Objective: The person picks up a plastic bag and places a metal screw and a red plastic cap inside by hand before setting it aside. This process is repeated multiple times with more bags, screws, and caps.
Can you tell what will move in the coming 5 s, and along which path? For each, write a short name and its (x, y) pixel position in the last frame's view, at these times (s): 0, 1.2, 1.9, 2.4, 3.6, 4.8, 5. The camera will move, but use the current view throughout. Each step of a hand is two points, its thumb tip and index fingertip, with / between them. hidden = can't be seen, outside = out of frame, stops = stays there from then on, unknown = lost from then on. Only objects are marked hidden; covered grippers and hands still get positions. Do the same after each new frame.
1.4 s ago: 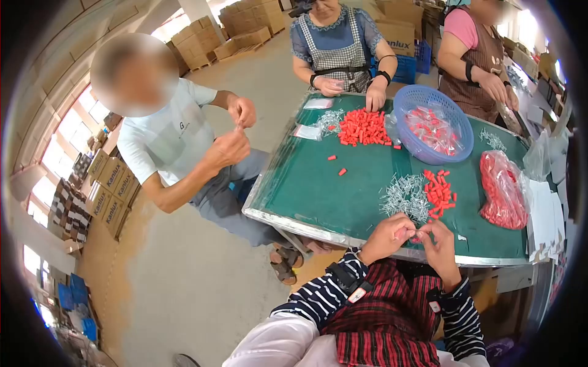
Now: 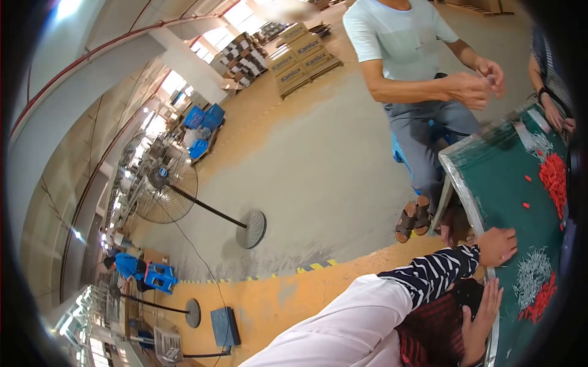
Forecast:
small clear plastic bag: hidden (517, 265) hidden hidden (519, 288) stops
stack of empty plastic bags: hidden (514, 261) hidden hidden (512, 274) stops
left hand: (510, 253)/(507, 247) (525, 274)/(522, 273) (517, 294)/(518, 289) (525, 278)/(523, 279) (516, 292)/(516, 285) (514, 291)/(516, 288) (516, 284)/(517, 282)
right hand: (466, 308)/(488, 282) (517, 290)/(522, 284) (517, 293)/(518, 291) (524, 294)/(524, 289) (516, 300)/(521, 295) stops

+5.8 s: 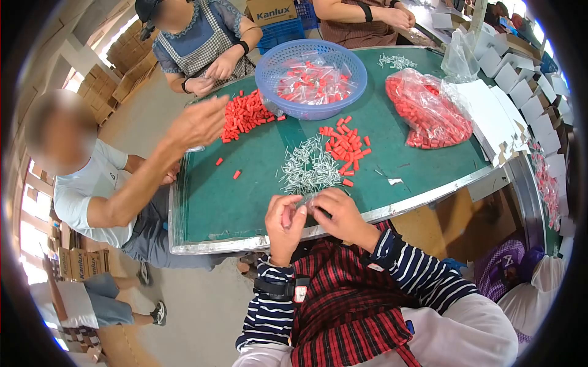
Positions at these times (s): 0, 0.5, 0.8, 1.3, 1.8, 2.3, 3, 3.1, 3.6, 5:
metal screws: hidden hidden hidden hidden hidden (333, 175) (305, 200) (304, 203) hidden hidden
red plastic caps: hidden hidden hidden hidden hidden hidden hidden hidden (343, 174) (310, 207)
left hand: (303, 207)/(299, 202) (314, 210)/(307, 192) (322, 216)/(311, 189) (312, 211)/(302, 193) (314, 210)/(303, 191) stops
right hand: (314, 211)/(312, 204) (320, 204)/(317, 201) (324, 205)/(318, 205) (330, 188)/(326, 181) (333, 180)/(331, 171) (338, 178)/(337, 175) (313, 203)/(310, 197) (314, 203)/(309, 196) (347, 174)/(343, 162) (313, 215)/(302, 203)

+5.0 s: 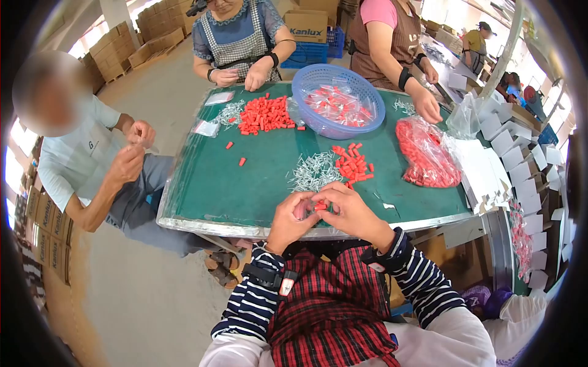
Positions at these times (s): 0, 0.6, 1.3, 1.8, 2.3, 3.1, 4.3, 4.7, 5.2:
stack of empty plastic bags: (300, 211) (297, 211) (289, 208) (291, 211) (291, 210) (296, 213) (288, 207) stops
left hand: (321, 215)/(314, 195) (316, 213)/(317, 198) (309, 205)/(307, 206) (310, 209)/(307, 208) (309, 207)/(306, 207) (315, 212)/(313, 211) (301, 196)/(306, 189) (307, 200)/(309, 194) (303, 202)/(305, 199)
right hand: (322, 214)/(315, 201) (319, 211)/(316, 191) (323, 210)/(325, 205) (324, 208)/(325, 205) (326, 204)/(329, 202) (325, 211)/(326, 208) (300, 211)/(301, 204) (305, 209)/(304, 203) (322, 200)/(320, 197)

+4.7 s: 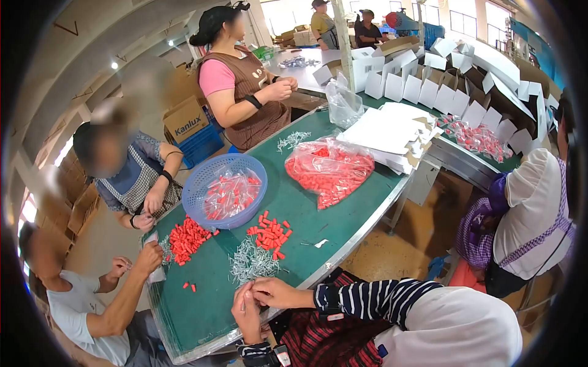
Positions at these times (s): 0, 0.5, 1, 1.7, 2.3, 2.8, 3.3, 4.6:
left hand: (247, 291)/(249, 284) (249, 292)/(250, 288) (253, 294)/(253, 292) (258, 292)/(254, 289) (259, 291)/(254, 293) (254, 293)/(252, 294) (251, 295)/(251, 297) (268, 295)/(247, 279)
right hand: (253, 297)/(250, 293) (259, 283)/(257, 281) (260, 288)/(258, 285) (263, 289)/(257, 285) (262, 289)/(259, 284) (262, 288)/(261, 284) (266, 295)/(255, 293) (271, 293)/(260, 291)

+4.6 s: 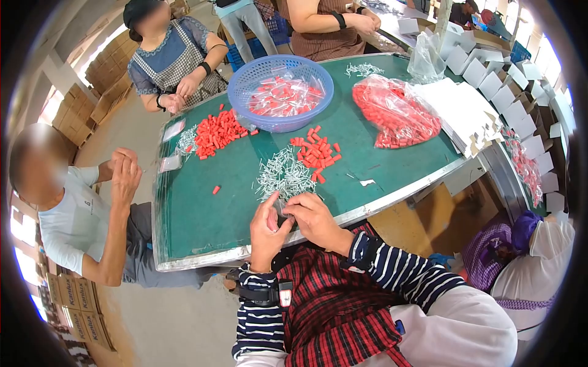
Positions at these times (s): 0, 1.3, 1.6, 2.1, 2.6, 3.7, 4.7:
metal screws: hidden (296, 194) (292, 192) (284, 206) (285, 208) hidden hidden
right hand: (297, 218)/(287, 212) (300, 198)/(301, 195) (293, 194)/(293, 193) (286, 207)/(286, 206) (291, 210)/(291, 203) (324, 173)/(318, 162) (321, 184)/(313, 178)

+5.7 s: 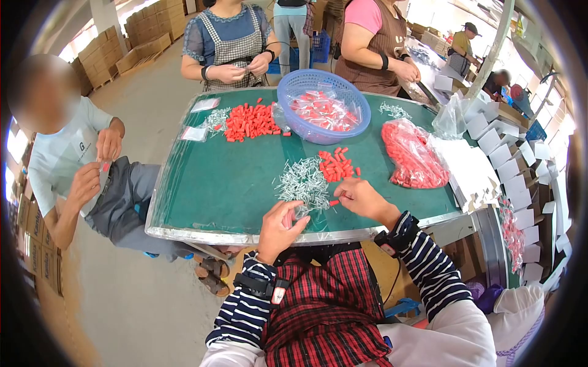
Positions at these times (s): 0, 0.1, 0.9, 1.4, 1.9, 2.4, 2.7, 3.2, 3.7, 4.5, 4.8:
stack of empty plastic bags: (288, 219) (288, 219) (287, 219) (287, 218) (284, 217) (276, 217) (273, 216) (272, 216) (274, 217) (280, 220) (286, 221)
red plastic caps: (334, 202) (333, 202) (307, 204) (303, 204) (301, 208) (302, 211) (302, 212) (303, 207) (304, 216) (306, 219) (309, 220)
left hand: (306, 219)/(300, 205) (307, 219)/(301, 205) (307, 218)/(300, 203) (307, 217)/(300, 202) (304, 215)/(296, 203) (292, 210)/(291, 204) (290, 207)/(290, 204) (292, 209)/(291, 203) (297, 212)/(297, 206) (302, 217)/(301, 209) (305, 218)/(303, 215)
right hand: (343, 201)/(338, 197) (340, 203)/(336, 198) (308, 211)/(301, 201) (306, 208)/(300, 195) (308, 221)/(304, 200) (307, 213)/(303, 196) (306, 214)/(303, 201) (317, 206)/(317, 202) (315, 208)/(314, 206) (310, 215)/(312, 212) (314, 216)/(316, 214)

